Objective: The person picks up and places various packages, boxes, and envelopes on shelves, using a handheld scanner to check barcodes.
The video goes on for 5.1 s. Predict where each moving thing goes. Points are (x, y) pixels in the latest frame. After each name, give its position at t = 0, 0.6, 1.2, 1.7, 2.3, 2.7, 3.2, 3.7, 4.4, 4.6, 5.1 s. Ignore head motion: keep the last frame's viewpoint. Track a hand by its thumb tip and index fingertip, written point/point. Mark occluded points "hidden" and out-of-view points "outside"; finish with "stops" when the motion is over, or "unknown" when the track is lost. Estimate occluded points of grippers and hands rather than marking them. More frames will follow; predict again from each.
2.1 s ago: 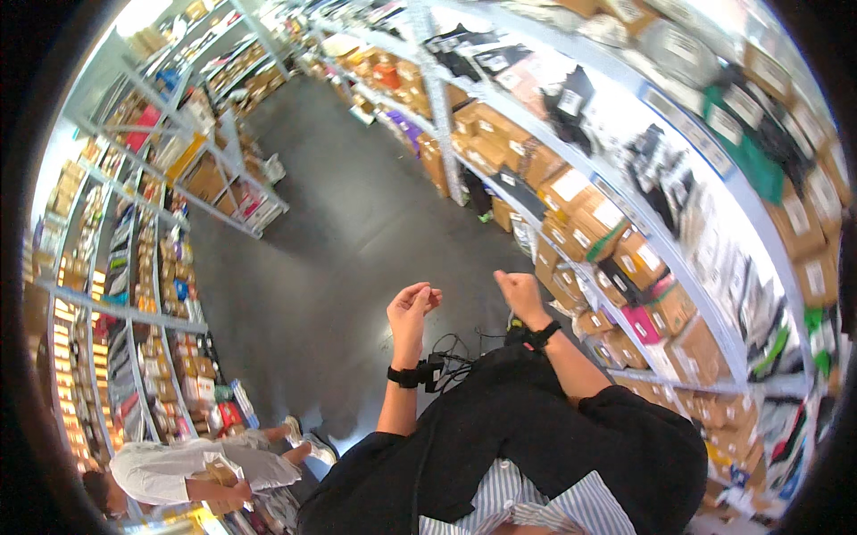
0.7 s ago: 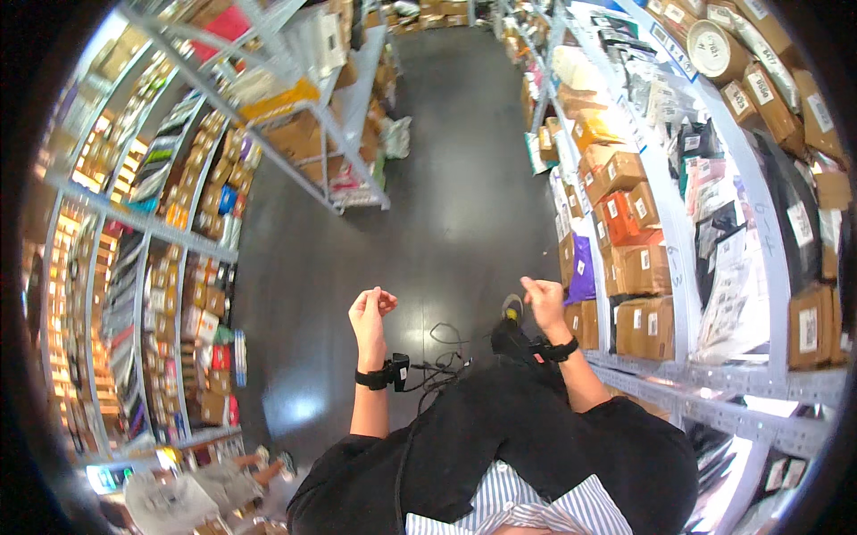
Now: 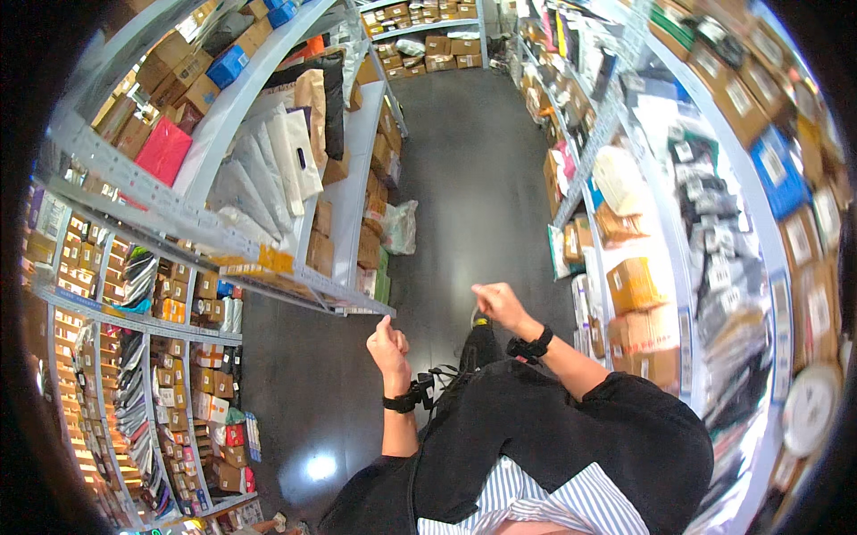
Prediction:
left hand: (389, 317)/(390, 342) (422, 84)/(421, 94) (407, 32)/(410, 34) (408, 6)/(410, 7) (383, 2)/(388, 2) (357, 7)/(362, 6) (336, 9)/(341, 7) (309, 25)/(314, 23) (271, 50)/(277, 46) (265, 56)/(270, 53) (246, 79)/(251, 76)
right hand: (478, 286)/(486, 309) (533, 78)/(533, 87) (442, 22)/(444, 27) outside/(457, 1) outside outside (361, 0)/(364, 0) (312, 19)/(316, 18) (273, 52)/(276, 50) (257, 64)/(261, 62) (236, 97)/(239, 94)

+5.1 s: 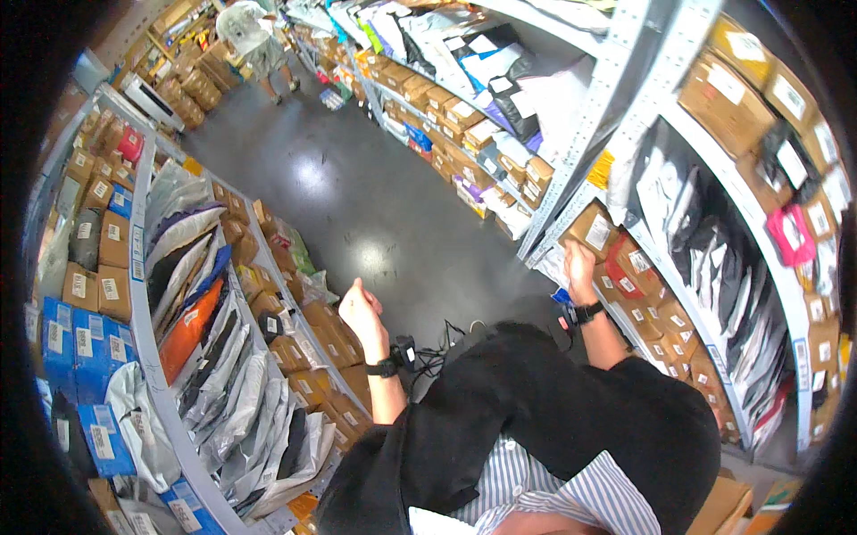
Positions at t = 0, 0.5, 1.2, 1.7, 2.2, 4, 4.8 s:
left hand: (357, 281)/(368, 303) (290, 204)/(299, 215) (253, 120)/(258, 123) (254, 90)/(257, 92) (227, 91)/(230, 91) (178, 112)/(180, 112) (158, 135)/(160, 134)
right hand: (569, 241)/(566, 255) (445, 136)/(447, 146) (350, 84)/(352, 88) (306, 64)/(307, 67) (265, 62)/(267, 64) (197, 98)/(199, 97) (173, 118)/(174, 117)

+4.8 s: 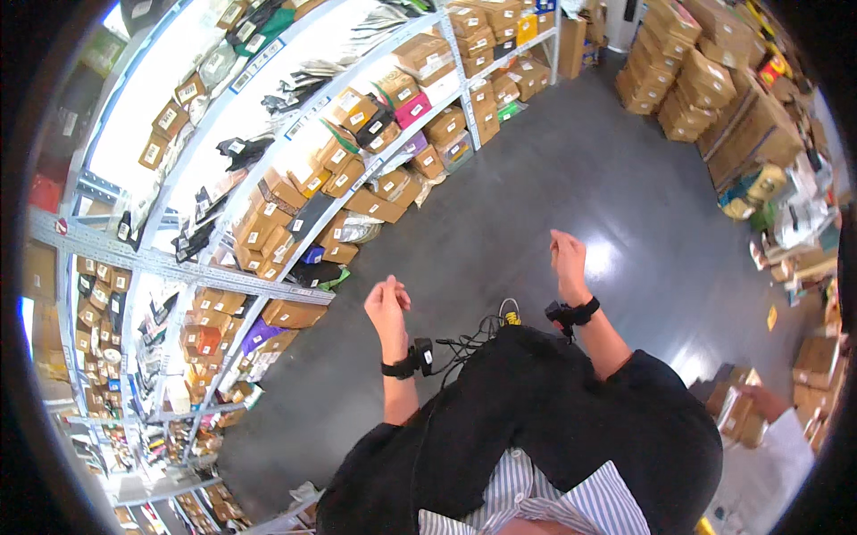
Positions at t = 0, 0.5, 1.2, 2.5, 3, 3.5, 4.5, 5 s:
left hand: (391, 279)/(402, 290) (354, 181)/(365, 188) (290, 355)/(300, 351) (239, 481)/(240, 476) (218, 490)/(219, 486) (205, 496)/(206, 494) (206, 516)/(206, 514) (207, 525)/(207, 523)
right hand: (555, 233)/(557, 251) (487, 123)/(491, 134) (301, 236)/(314, 239) (214, 408)/(217, 406) (202, 445)/(204, 445) (192, 452)/(194, 452) (193, 477)/(194, 477) (194, 494)/(194, 494)

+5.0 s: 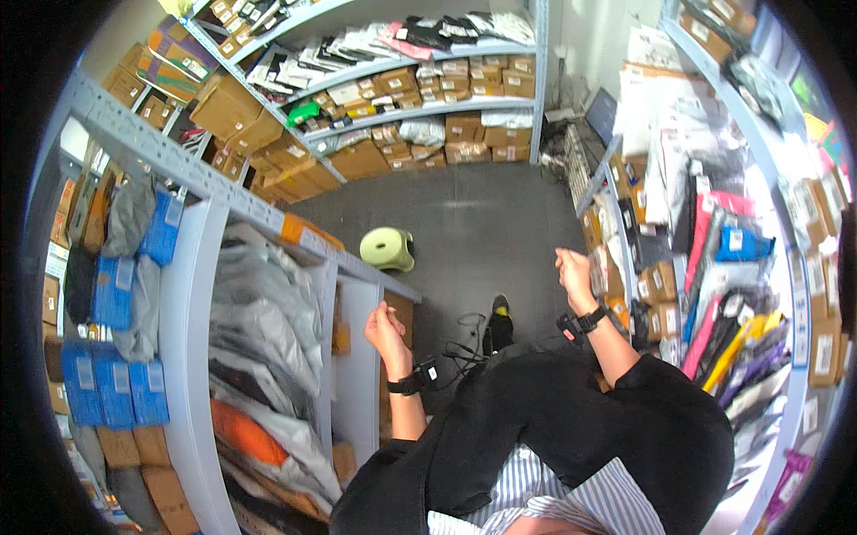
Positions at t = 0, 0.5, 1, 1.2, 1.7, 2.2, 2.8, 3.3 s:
left hand: (384, 302)/(394, 312) (366, 173)/(373, 179) (339, 121)/(346, 123) (315, 142)/(318, 142) (272, 158)/(274, 157) (236, 149)/(239, 149) (207, 190)/(209, 188) (201, 221)/(204, 220)
right hand: (561, 247)/(561, 263) (515, 134)/(517, 144) (425, 83)/(429, 88) (380, 90)/(386, 94) (318, 103)/(323, 103) (277, 110)/(281, 109) (229, 152)/(233, 151) (210, 171)/(212, 171)

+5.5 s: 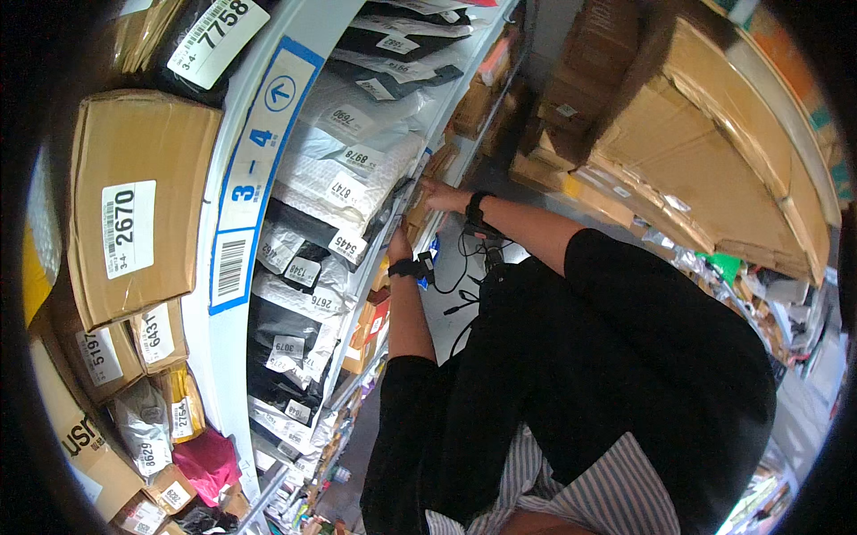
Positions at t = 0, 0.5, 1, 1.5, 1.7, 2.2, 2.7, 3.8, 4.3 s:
small brown cardboard box with white label: (418, 211) (430, 196) (425, 185) hidden hidden hidden hidden hidden hidden
left hand: (395, 218)/(390, 209) (404, 208)/(410, 209) (468, 228)/(471, 233) (694, 252)/(687, 257) (732, 305)/(725, 308) (778, 374)/(772, 372) (793, 432)/(792, 429) (714, 506)/(714, 503) outside
right hand: (421, 204)/(408, 186) (527, 204)/(522, 196) (665, 258)/(660, 245) (700, 434)/(703, 425) (658, 448)/(660, 442) (717, 438)/(719, 432) (755, 499)/(757, 498) (709, 527)/(709, 526) outside

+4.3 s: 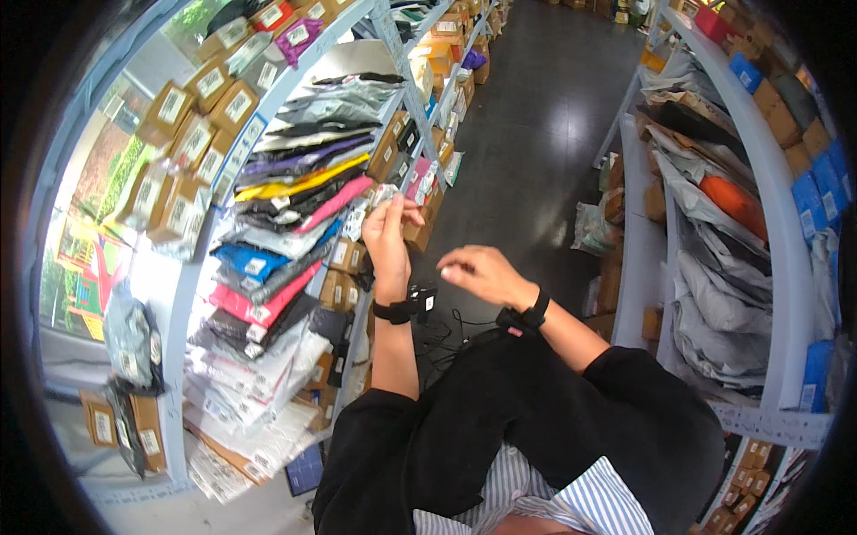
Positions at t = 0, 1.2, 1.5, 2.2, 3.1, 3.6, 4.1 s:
orange cardboard box: hidden hidden hidden outside outside stops
left hand: (396, 197)/(411, 207) (467, 30)/(471, 36) (462, 14)/(465, 19) outside outside/(467, 3) (459, 6)/(458, 9) outside
right hand: (448, 273)/(446, 265) (518, 28)/(517, 33) (520, 15)/(518, 19) outside outside outside outside

